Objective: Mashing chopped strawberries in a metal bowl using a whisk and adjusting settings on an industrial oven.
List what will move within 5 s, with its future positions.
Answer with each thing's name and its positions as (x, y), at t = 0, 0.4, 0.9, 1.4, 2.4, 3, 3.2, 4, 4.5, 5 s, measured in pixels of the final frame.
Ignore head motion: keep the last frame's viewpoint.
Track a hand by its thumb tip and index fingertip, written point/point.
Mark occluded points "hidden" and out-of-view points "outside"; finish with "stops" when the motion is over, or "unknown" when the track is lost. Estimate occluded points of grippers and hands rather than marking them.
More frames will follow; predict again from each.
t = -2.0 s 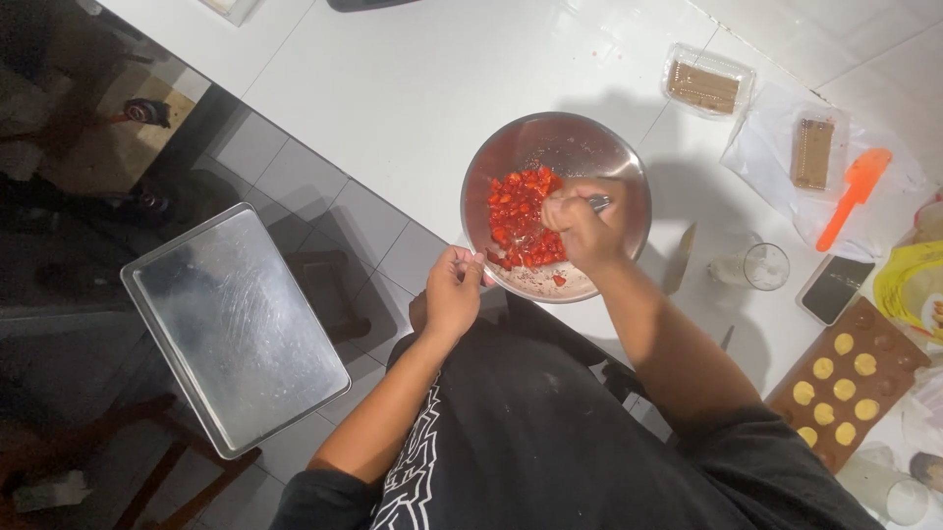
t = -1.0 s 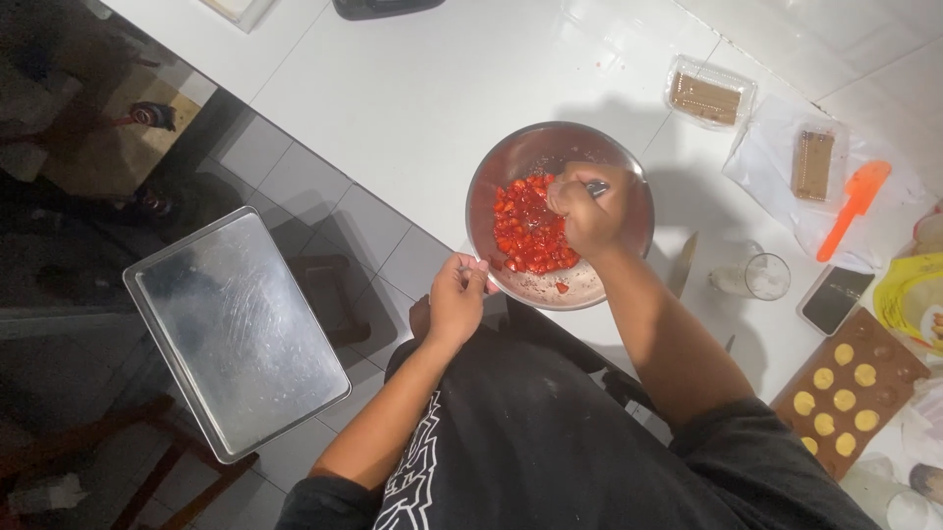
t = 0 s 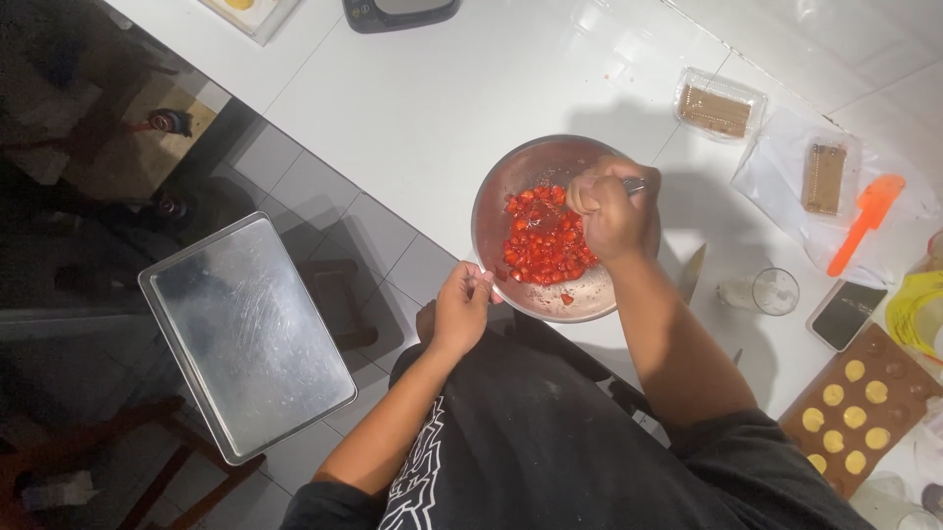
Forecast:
metal wire whisk: (579, 202) (567, 204) (563, 197) (550, 204) (570, 228) (565, 222) (566, 223) (639, 248) (623, 202) (622, 225)
left hand: (487, 274)/(491, 282) (487, 275)/(490, 283) (488, 275)/(492, 283) (489, 275)/(492, 283) (487, 274)/(493, 283) (489, 274)/(494, 282) (489, 273)/(493, 282) (489, 274)/(491, 283) (487, 271)/(489, 282) (465, 228)/(469, 240)
right hand: (584, 178)/(609, 213) (567, 185)/(588, 223) (567, 179)/(584, 211) (544, 185)/(568, 214) (582, 206)/(608, 240) (566, 202)/(587, 235) (571, 208)/(594, 234) (699, 221)/(669, 253) (680, 174)/(669, 208) (660, 190)/(668, 223)

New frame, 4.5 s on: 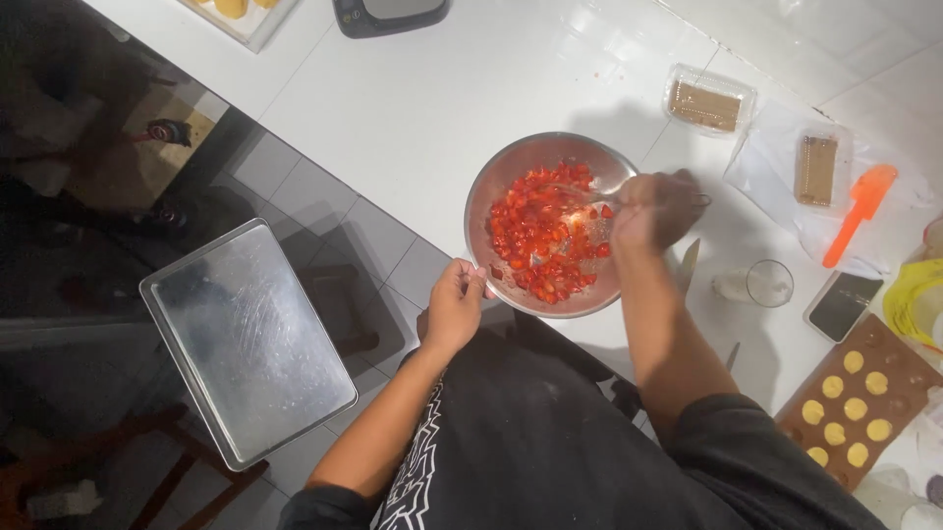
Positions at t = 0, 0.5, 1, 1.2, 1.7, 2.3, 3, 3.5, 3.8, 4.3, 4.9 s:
metal mixing bowl with chopped strawberries: (557, 225) (553, 222) (544, 215) (545, 217) (542, 211) (539, 217) (541, 221) (545, 215) stops
metal wire whisk: (614, 199) (614, 221) (599, 183) (594, 177) (652, 224) (576, 265) (643, 216) (582, 211) (612, 147) (636, 215) (566, 260)
left hand: (481, 270)/(483, 281) (458, 228)/(462, 240) (460, 169)/(458, 181) (463, 165)/(460, 176) (454, 178)/(453, 186) (448, 205)/(448, 214) (448, 187)/(453, 195) (446, 206)/(455, 210) (442, 232)/(449, 223) (460, 251)/(453, 239) (406, 282)/(404, 272)
right hand: (670, 169)/(660, 203) (650, 186)/(659, 217) (647, 159)/(643, 197) (617, 144)/(629, 184) (738, 201)/(736, 227) (628, 265)/(626, 297) (691, 187)/(692, 225) (614, 180)/(624, 206) (641, 109)/(656, 112) (693, 183)/(692, 225) (597, 298)/(593, 272)

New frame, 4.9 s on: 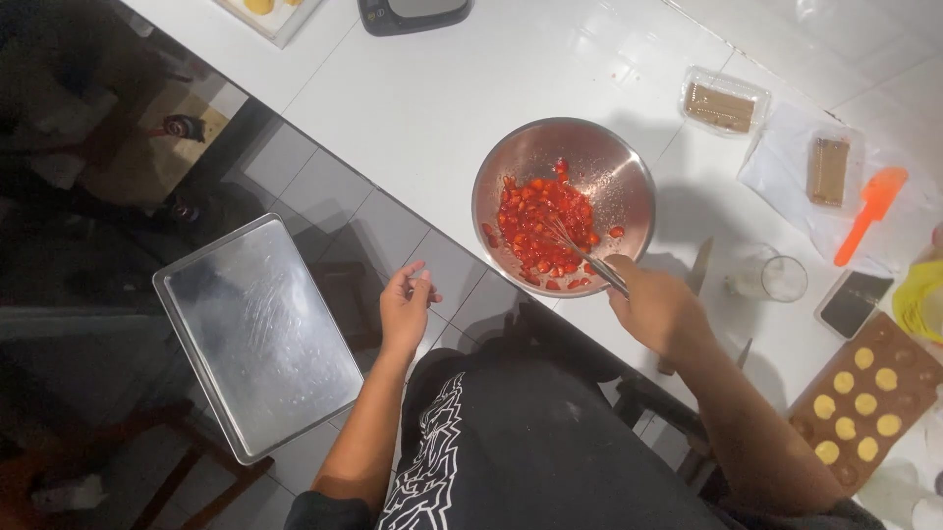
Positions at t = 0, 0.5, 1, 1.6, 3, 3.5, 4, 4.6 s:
metal wire whisk: (584, 255) (581, 274) (629, 185) (609, 284) (603, 241) (570, 271) hidden hidden
left hand: (425, 275)/(423, 265) (329, 336)/(331, 325) (454, 253)/(451, 234) (476, 251)/(473, 233) (433, 330)/(424, 311) outside outside outside
right hand: (614, 293)/(610, 268) (605, 314)/(603, 290) (650, 196)/(661, 193) (669, 322)/(640, 302) (634, 271)/(619, 234) (506, 376)/(481, 319) outside outside

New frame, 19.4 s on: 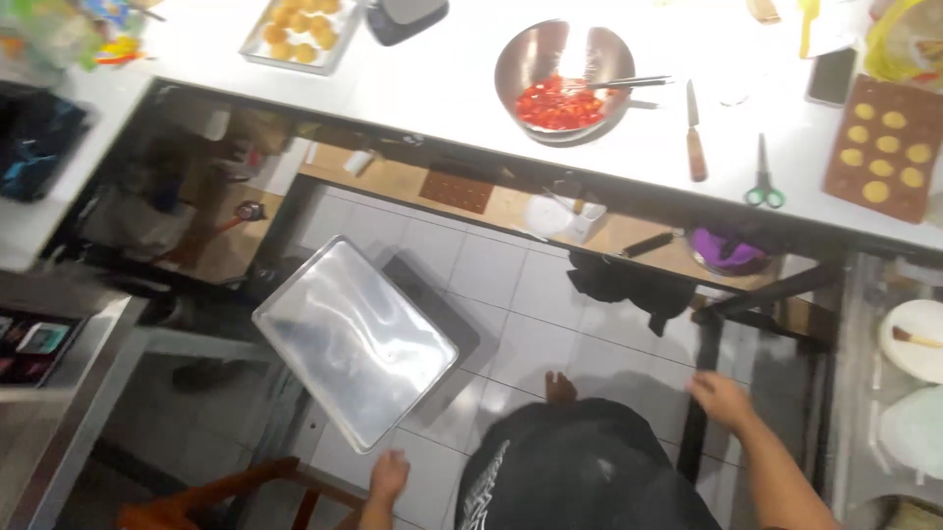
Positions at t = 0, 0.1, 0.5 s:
right hand: (688, 385)/(693, 379) (702, 333)/(704, 331) (649, 109)/(682, 104)

